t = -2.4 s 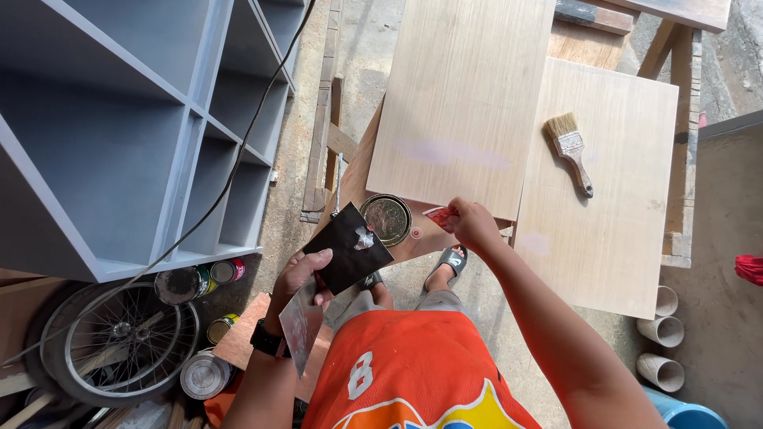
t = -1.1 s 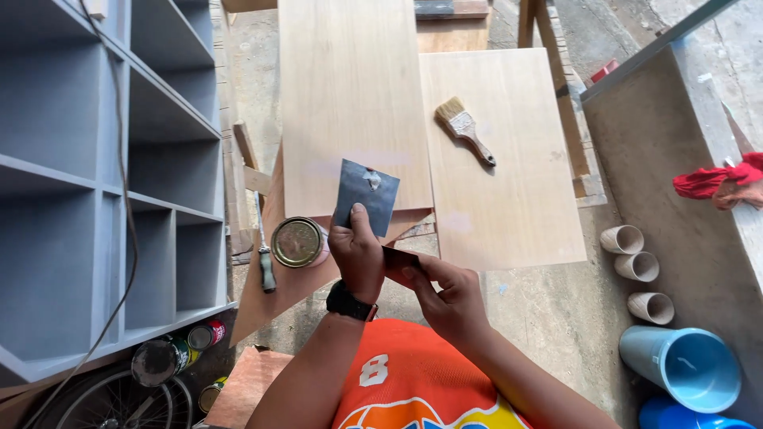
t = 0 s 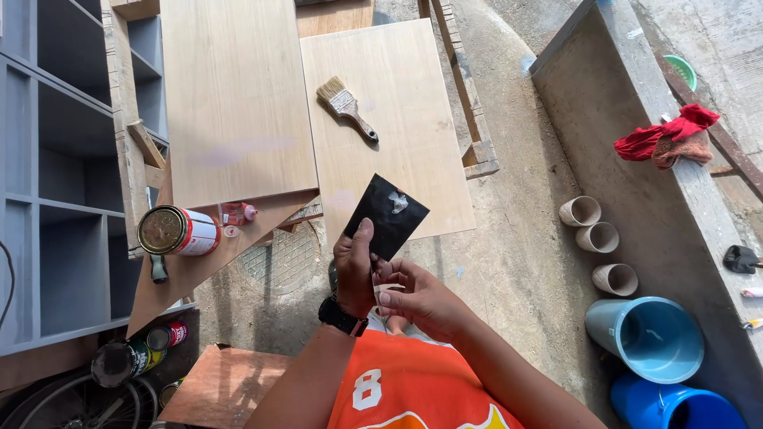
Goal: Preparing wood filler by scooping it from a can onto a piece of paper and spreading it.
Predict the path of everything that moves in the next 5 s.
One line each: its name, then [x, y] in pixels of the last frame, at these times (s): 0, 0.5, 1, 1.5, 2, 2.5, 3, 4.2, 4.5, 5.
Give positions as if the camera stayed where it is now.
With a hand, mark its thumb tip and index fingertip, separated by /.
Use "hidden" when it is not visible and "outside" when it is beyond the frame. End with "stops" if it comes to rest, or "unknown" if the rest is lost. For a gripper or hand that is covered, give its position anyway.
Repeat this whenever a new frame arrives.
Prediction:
black metal scraper with filler: [386, 217] [350, 228] [394, 279] [405, 287] [407, 292] [392, 259] [418, 262] [395, 280] [405, 296] [403, 300]
plain shiny metal scraper: [380, 290] [500, 284] [476, 278] [461, 282] [442, 286] [487, 253] [457, 282] [492, 263] [476, 267] [463, 290]
left hand: [368, 221]/[379, 242] [327, 226]/[341, 235] [387, 262]/[394, 264] [396, 270]/[402, 275] [405, 266]/[406, 277] [388, 241]/[394, 243] [408, 247]/[420, 248] [391, 254]/[394, 255] [411, 272]/[418, 267] [400, 278]/[396, 281]
right hand: [378, 296]/[381, 277] [505, 281]/[502, 277] [475, 269]/[477, 259] [461, 274]/[461, 267] [444, 282]/[441, 272] [498, 257]/[505, 247] [475, 306]/[450, 290] [498, 256]/[499, 243] [480, 262]/[473, 241] [465, 281]/[457, 263]

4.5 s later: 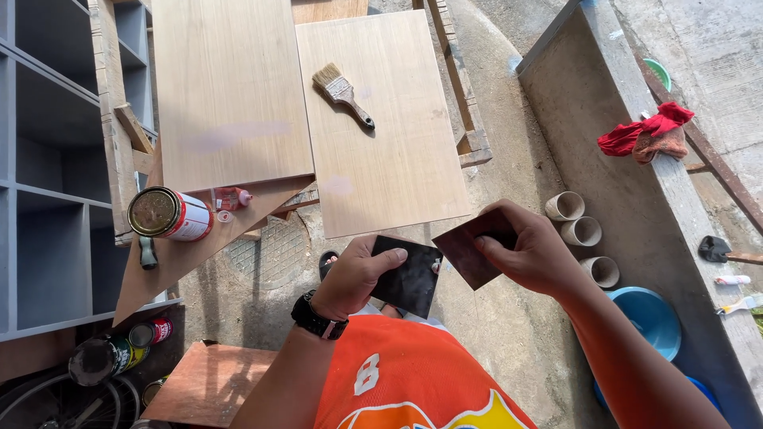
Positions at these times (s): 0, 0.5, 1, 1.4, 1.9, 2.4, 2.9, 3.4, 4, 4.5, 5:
black metal scraper with filler: [405, 275] [400, 282] [388, 275] [379, 275] stops
plain shiny metal scraper: [476, 248] [462, 271] [432, 280] [433, 271] [424, 271] [429, 266] [425, 264] [426, 268] [427, 269] [426, 272] [428, 265]
left hand: [412, 251]/[418, 247] [398, 260]/[395, 264] [389, 255]/[383, 261] [378, 254]/[377, 257] [376, 254]/[373, 257] [377, 256]/[374, 260] [376, 254]/[372, 260] [374, 250]/[370, 257] [379, 255]/[376, 262] [375, 256]/[373, 261] [380, 252]/[384, 254]
right hand: [480, 242]/[474, 222] [464, 263]/[456, 245] [459, 291]/[438, 285] [452, 284]/[414, 280] [447, 282]/[407, 284] [453, 272]/[411, 278] [450, 270]/[410, 276] [456, 276]/[411, 283] [448, 278]/[405, 288] [449, 281]/[406, 290] [446, 273]/[413, 278]

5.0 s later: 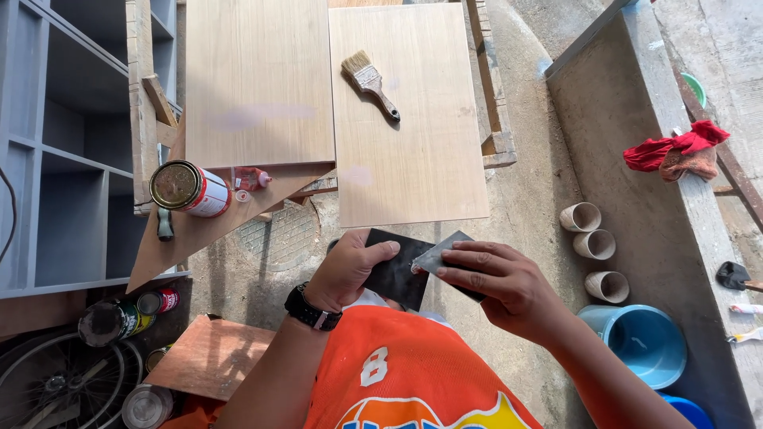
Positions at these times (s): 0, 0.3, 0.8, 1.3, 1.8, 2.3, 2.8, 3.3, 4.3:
black metal scraper with filler: [396, 268] [400, 267] [402, 272] [403, 270] [406, 260] [387, 221] [421, 234] [419, 240] [417, 254]
plain shiny metal scraper: [453, 265] [466, 262] [454, 256] [446, 258] [451, 259] [486, 246] [463, 254] [462, 248] [534, 239]
left hand: [401, 245]/[404, 249] [396, 245]/[402, 249] [406, 250]/[411, 251] [404, 248]/[408, 247] [408, 238]/[412, 240] [381, 203]/[383, 202] [411, 218]/[417, 217] [409, 221]/[417, 217] [409, 226]/[417, 221]
right hand: [469, 273]/[437, 276] [478, 260]/[471, 251] [465, 252]/[460, 244] [456, 252]/[452, 248] [453, 252]/[450, 249] [481, 254]/[491, 249] [478, 285]/[459, 262] [473, 275]/[457, 252] [541, 235]/[546, 208]

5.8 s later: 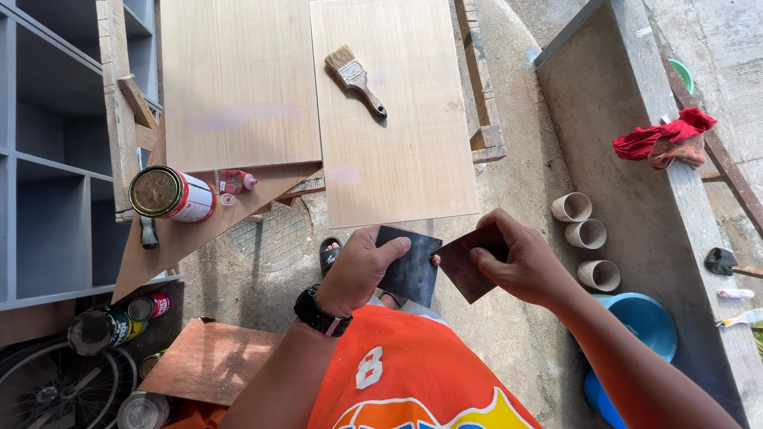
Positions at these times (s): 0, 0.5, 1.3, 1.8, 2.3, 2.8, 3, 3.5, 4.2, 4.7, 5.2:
black metal scraper with filler: [407, 266] [393, 235] [414, 275] [386, 277] [345, 255] [304, 224] [301, 217] [305, 217] [315, 219] stops
plain shiny metal scraper: [473, 262] [473, 242] [443, 229] [469, 256] [406, 251] [347, 228] [344, 228] [344, 225] [359, 231] [361, 221] [357, 223]
left hand: [405, 239]/[413, 239] [382, 218]/[387, 211] [405, 246]/[414, 235] [386, 252]/[391, 252] [343, 228]/[352, 226] [303, 197]/[316, 198] [301, 193]/[313, 196] [308, 193]/[309, 203] [316, 194]/[322, 200] [323, 198]/[324, 205] [320, 194]/[321, 198]
right hand: [480, 255]/[477, 235] [483, 256]/[499, 257] [458, 265]/[438, 245] [472, 248]/[472, 225] [411, 241]/[413, 224] [368, 251]/[325, 232] [363, 252]/[319, 232] [362, 249]/[322, 230] [379, 256]/[334, 239] [385, 243]/[338, 227] [379, 245]/[334, 230]

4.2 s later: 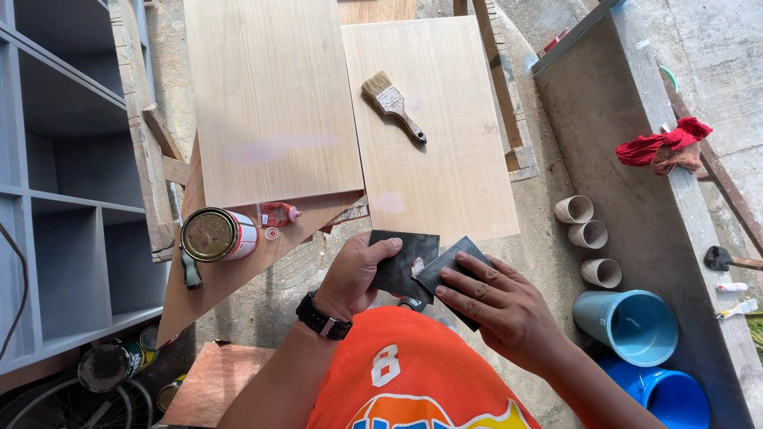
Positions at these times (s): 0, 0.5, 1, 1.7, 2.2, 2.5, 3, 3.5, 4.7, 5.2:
black metal scraper with filler: [403, 266] [410, 268] [408, 266] [412, 263] [413, 263] [411, 259] [412, 253] [422, 246] [387, 225] [447, 237]
plain shiny metal scraper: [459, 280] [461, 271] [459, 274] [464, 271] [465, 268] [462, 265] [458, 263] [481, 260] [483, 257] [495, 255]
left hand: [402, 240]/[407, 246] [409, 244]/[409, 250] [407, 241]/[408, 245] [412, 239]/[414, 243] [413, 239]/[414, 244] [409, 235]/[413, 238] [414, 229]/[419, 236] [418, 231]/[424, 221] [373, 209]/[380, 210] [436, 220]/[441, 220]
right hand: [479, 303]/[439, 291] [484, 290]/[443, 279] [480, 293]/[440, 283] [484, 289]/[445, 283] [486, 287]/[448, 278] [482, 285]/[448, 276] [478, 284]/[443, 274] [491, 260]/[483, 250] [486, 264]/[478, 238] [495, 283]/[495, 268]

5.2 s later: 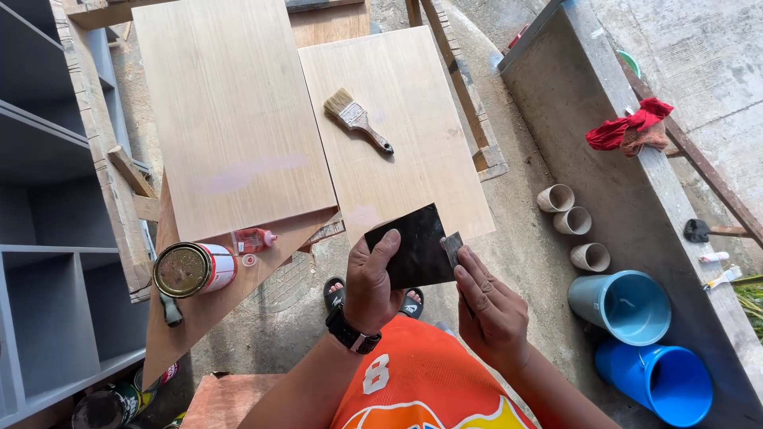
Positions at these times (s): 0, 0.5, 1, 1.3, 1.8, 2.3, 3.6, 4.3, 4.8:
black metal scraper with filler: [410, 247] [390, 248] [411, 265] [400, 262] [411, 286] [406, 285] [396, 256] [421, 274] [425, 296]
plain shiny metal scraper: [457, 259] [478, 254] [469, 255] [488, 258] [483, 260] [469, 273] [495, 271] [465, 276] [470, 274]
left hand: [397, 231]/[403, 231] [375, 229]/[380, 220] [399, 246]/[405, 245] [390, 235]/[396, 230] [411, 262]/[419, 262] [404, 261]/[411, 262] [386, 233]/[389, 233] [409, 254]/[415, 252] [417, 267]/[422, 258]
right hand: [461, 286]/[456, 272] [484, 259]/[479, 240] [476, 278]/[465, 268] [499, 266]/[495, 243] [488, 251]/[480, 239] [475, 260]/[466, 252] [505, 278]/[506, 263] [474, 305]/[460, 283] [484, 280]/[468, 256]

